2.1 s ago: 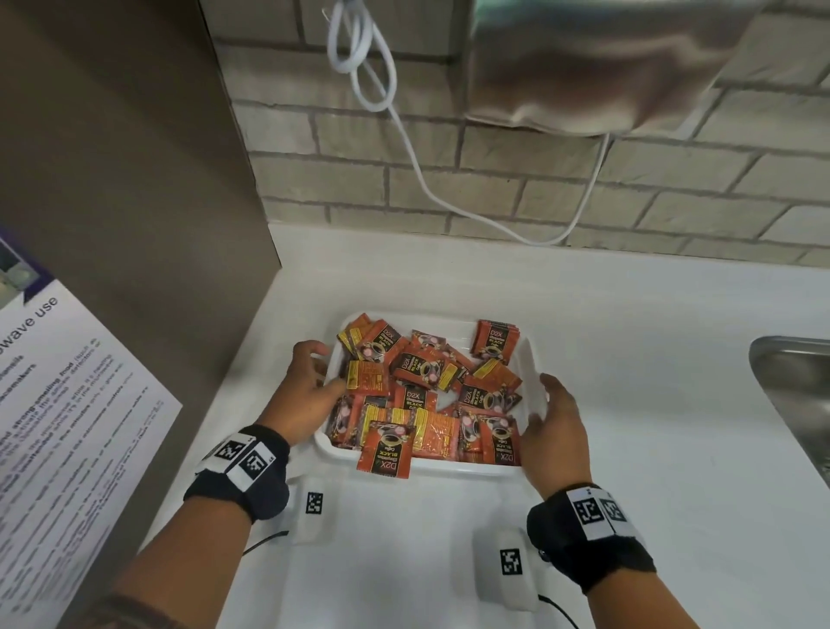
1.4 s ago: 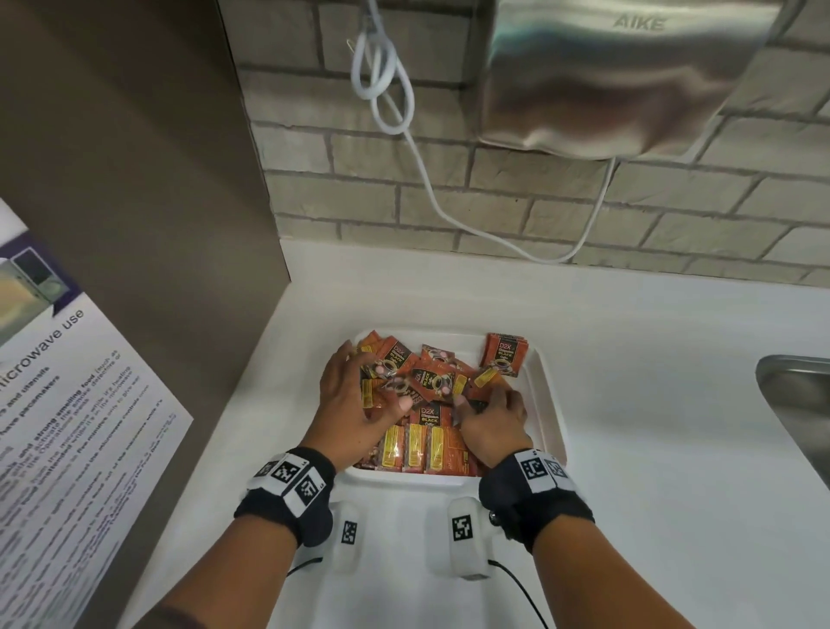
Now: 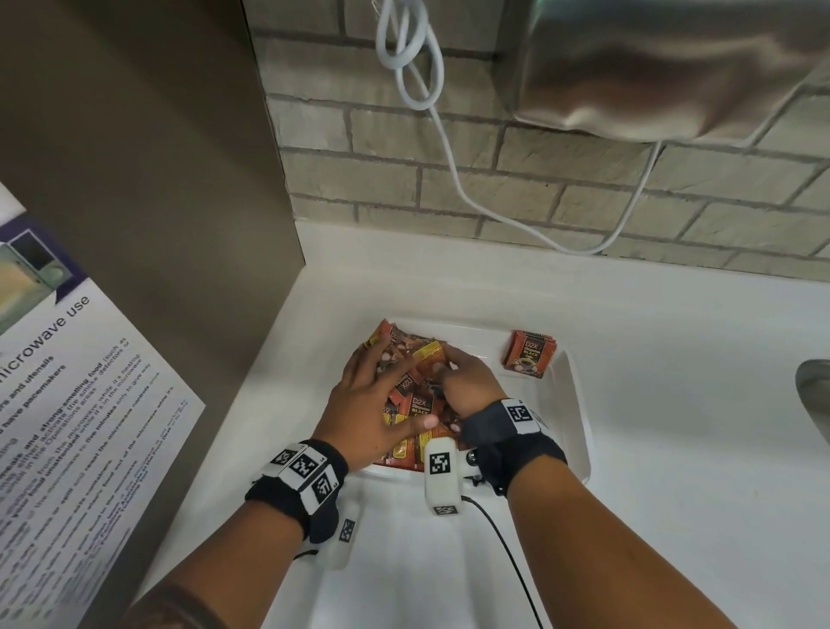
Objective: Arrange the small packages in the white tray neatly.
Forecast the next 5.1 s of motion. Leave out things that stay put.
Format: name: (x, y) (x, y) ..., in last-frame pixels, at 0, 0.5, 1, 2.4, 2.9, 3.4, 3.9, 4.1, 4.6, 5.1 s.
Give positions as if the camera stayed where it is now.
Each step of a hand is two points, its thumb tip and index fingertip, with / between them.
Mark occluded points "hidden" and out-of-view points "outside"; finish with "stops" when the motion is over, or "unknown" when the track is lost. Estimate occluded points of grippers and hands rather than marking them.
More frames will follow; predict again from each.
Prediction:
bunch of orange coffee sachets: hidden hidden hidden hidden hidden hidden (525, 379) (497, 400) (481, 381) (480, 380)
pile of orange coffee sachets: (412, 393) (437, 408) (449, 408) (445, 384) (445, 382) (459, 395) (506, 442) stops
left hand: (434, 418)/(419, 357) (432, 415)/(416, 369) (434, 416)/(419, 370) (490, 428)/(478, 406) (478, 422)/(469, 414) (483, 412)/(476, 403) (526, 395)/(528, 366) (488, 402)/(483, 393) (486, 381)/(466, 380) (493, 379)/(470, 366)
right hand: (438, 364)/(426, 348) (513, 410)/(503, 391) (513, 420)/(515, 414) (501, 415)/(521, 396) (527, 402)/(528, 389) (560, 391)/(551, 376) (552, 392)/(539, 369) (541, 431)/(531, 392) (545, 448)/(534, 429) (552, 454)/(544, 445)

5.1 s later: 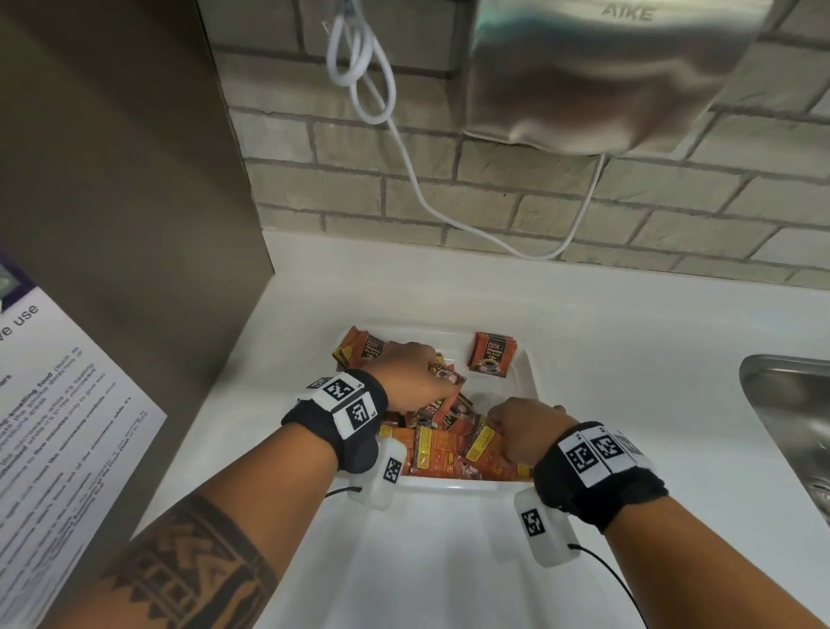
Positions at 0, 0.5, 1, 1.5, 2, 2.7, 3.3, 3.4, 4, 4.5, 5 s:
bunch of orange coffee sachets: (444, 381) (439, 377) (434, 393) (467, 366) (440, 355) (447, 358) (451, 358) (453, 355) (449, 350) (472, 366) (458, 345)
left hand: (454, 380)/(434, 369) (446, 376)/(436, 361) (435, 370)/(446, 372) (477, 361)/(486, 362) (446, 328)/(460, 324) (470, 350)/(472, 331) (467, 358)/(471, 344) (463, 347)/(467, 342) (461, 346)/(468, 332) (484, 375)/(488, 344) (470, 338)/(476, 313)
right hand: (513, 451)/(505, 442) (512, 442)/(508, 435) (513, 410)/(506, 392) (475, 369)/(475, 350) (485, 342)/(494, 326) (464, 351)/(491, 339) (476, 361)/(481, 348) (483, 359)/(490, 351) (490, 364)/(478, 351) (469, 397)/(462, 356) (458, 357)/(468, 348)

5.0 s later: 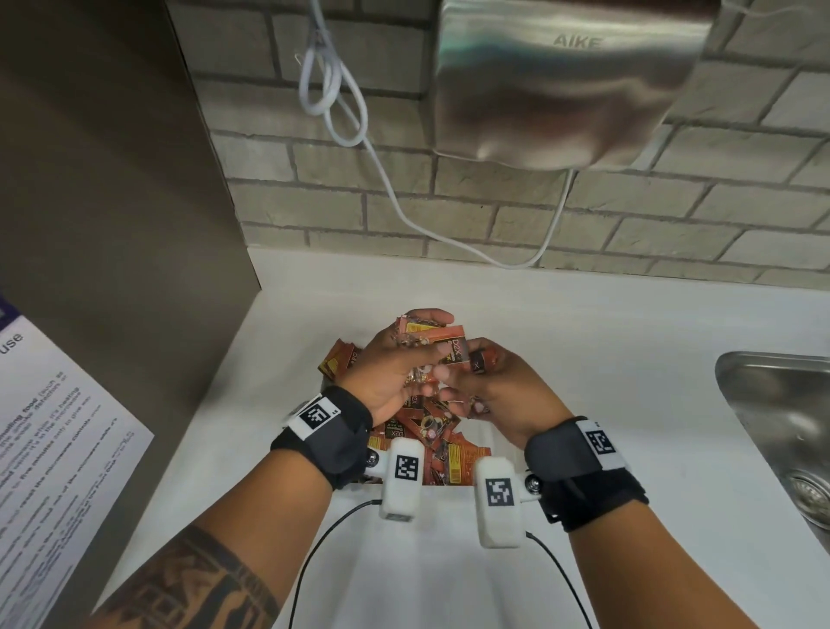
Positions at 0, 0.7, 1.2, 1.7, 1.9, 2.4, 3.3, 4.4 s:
bunch of orange coffee sachets: (437, 355) (435, 359) (446, 358) (449, 358) (428, 368) (435, 348) (449, 362) (490, 371)
left hand: (448, 348)/(453, 323) (440, 346)/(454, 328) (449, 355)/(455, 355) (464, 365)/(468, 333) (452, 338)/(464, 346) (445, 337)/(447, 322) (460, 363)/(451, 337) (483, 375)/(471, 327)
right hand: (437, 367)/(447, 357) (488, 347)/(493, 314) (471, 340)/(477, 339) (460, 353)/(464, 343) (483, 338)/(486, 328) (466, 369)/(483, 324) (469, 369)/(474, 333) (465, 354)/(460, 344)

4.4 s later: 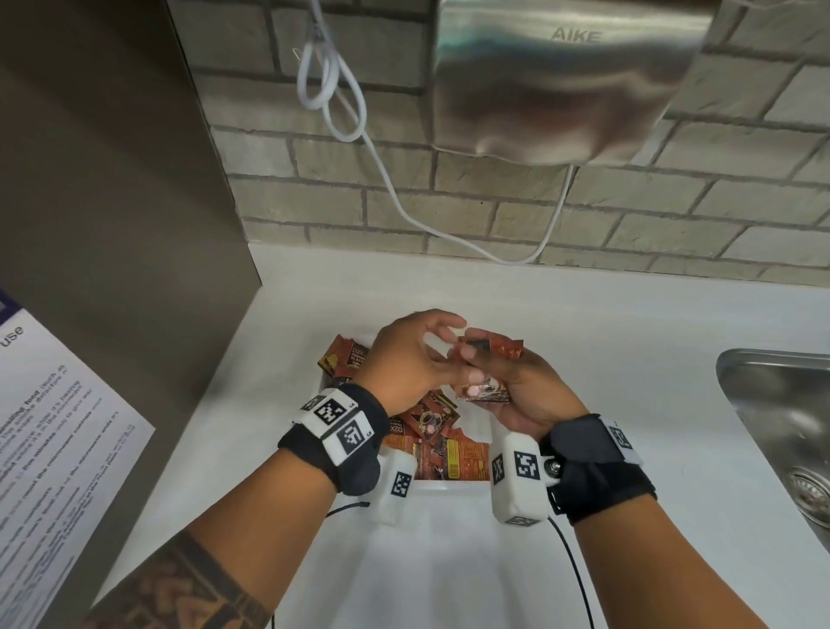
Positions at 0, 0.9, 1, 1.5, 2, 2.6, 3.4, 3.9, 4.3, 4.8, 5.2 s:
bunch of orange coffee sachets: (488, 367) (485, 354) (480, 344) (469, 357) (464, 367) (422, 369) (473, 403) (473, 402) (471, 403) (470, 376) (447, 387)
orange coffee sachet: hidden hidden hidden hidden (468, 347) (491, 348) (478, 355) (479, 355) (477, 357) hidden hidden
left hand: (481, 371)/(469, 323) (475, 388)/(509, 337) (495, 393)/(503, 294) (495, 343)/(510, 331) (494, 376)/(502, 347) (455, 366)/(450, 360) (495, 400)/(492, 409) (497, 396)/(491, 401) (495, 402)/(493, 397) (498, 393)/(503, 367) (476, 398)/(471, 390)
right hand: (463, 349)/(458, 340) (459, 363)/(454, 365) (464, 356)/(456, 358) (457, 358)/(462, 333) (492, 353)/(489, 342) (510, 336)/(509, 334) (498, 354)/(492, 353) (493, 356)/(496, 342) (493, 354)/(499, 336) (499, 360)/(501, 353) (500, 330)/(505, 331)

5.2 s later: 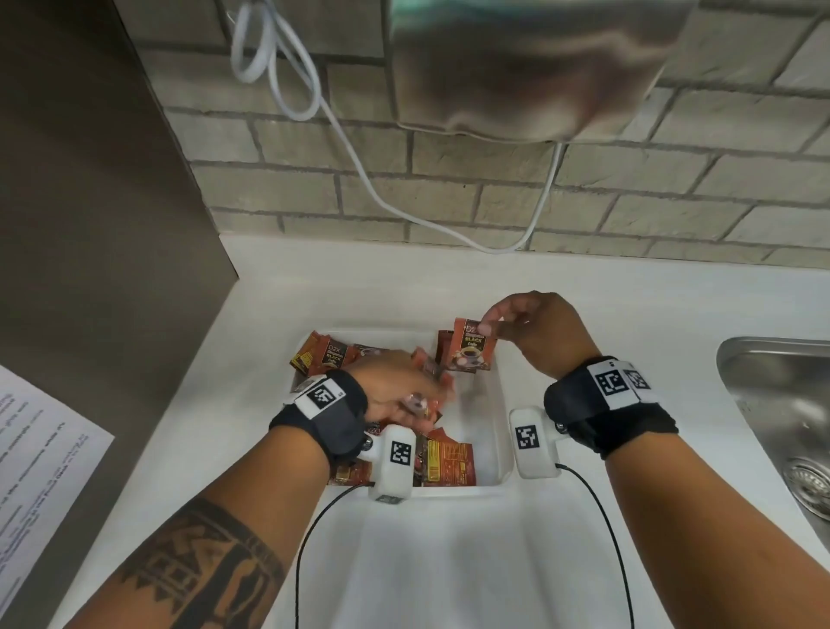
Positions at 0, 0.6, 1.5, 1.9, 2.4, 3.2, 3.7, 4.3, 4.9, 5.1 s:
bunch of orange coffee sachets: (425, 386) (454, 404) (451, 403) (450, 364) (421, 381) (452, 407) (452, 407) (450, 360) (450, 406) (459, 415)
left hand: (455, 399)/(451, 388) (483, 400)/(474, 407) (477, 401)/(475, 400) (480, 388)/(485, 362) (456, 395)/(445, 388) (481, 408)/(474, 411) (474, 413)/(472, 410) (483, 381)/(488, 359) (481, 414)/(469, 417) (488, 413)/(474, 419)
right hand: (482, 325)/(487, 325) (472, 343)/(471, 344) (473, 337)/(482, 336) (469, 356)/(476, 348) (487, 326)/(490, 329) (481, 349)/(477, 345) (492, 352)/(483, 338) (477, 348)/(483, 344) (490, 343)/(489, 346) (486, 353)/(481, 359)

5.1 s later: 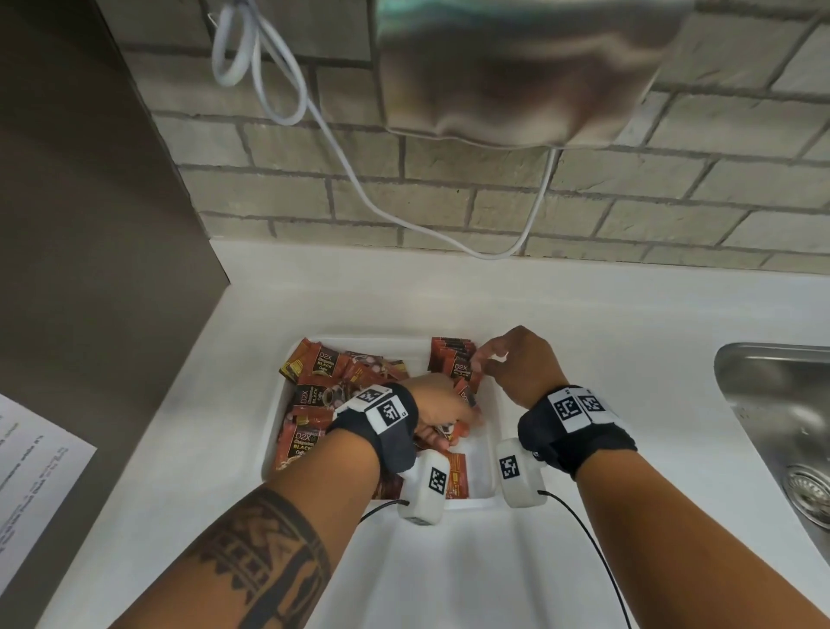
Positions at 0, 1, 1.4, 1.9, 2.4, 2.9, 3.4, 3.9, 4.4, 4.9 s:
bunch of orange coffee sachets: (453, 424) (448, 419) (446, 422) (452, 388) (422, 377) (446, 423) (444, 424) (452, 386) (429, 398) (439, 437)
orange coffee sachet: hidden hidden hidden hidden hidden hidden hidden (460, 368) (466, 366) (474, 381)
left hand: (481, 422)/(468, 428) (478, 406)/(466, 419) (476, 411)/(466, 422) (478, 397)/(481, 381) (466, 386)/(457, 379) (482, 425)/(468, 426) (481, 419)/(466, 423) (481, 393)/(483, 382) (464, 409)/(457, 402) (470, 438)/(453, 447)
right hand: (480, 361)/(475, 367) (473, 366)/(476, 356) (474, 366)/(476, 359) (468, 369)/(473, 366) (479, 340)/(483, 341) (475, 361)/(470, 366) (471, 366)/(470, 361) (467, 372)/(474, 370) (478, 341)/(481, 343) (476, 356)/(482, 355)

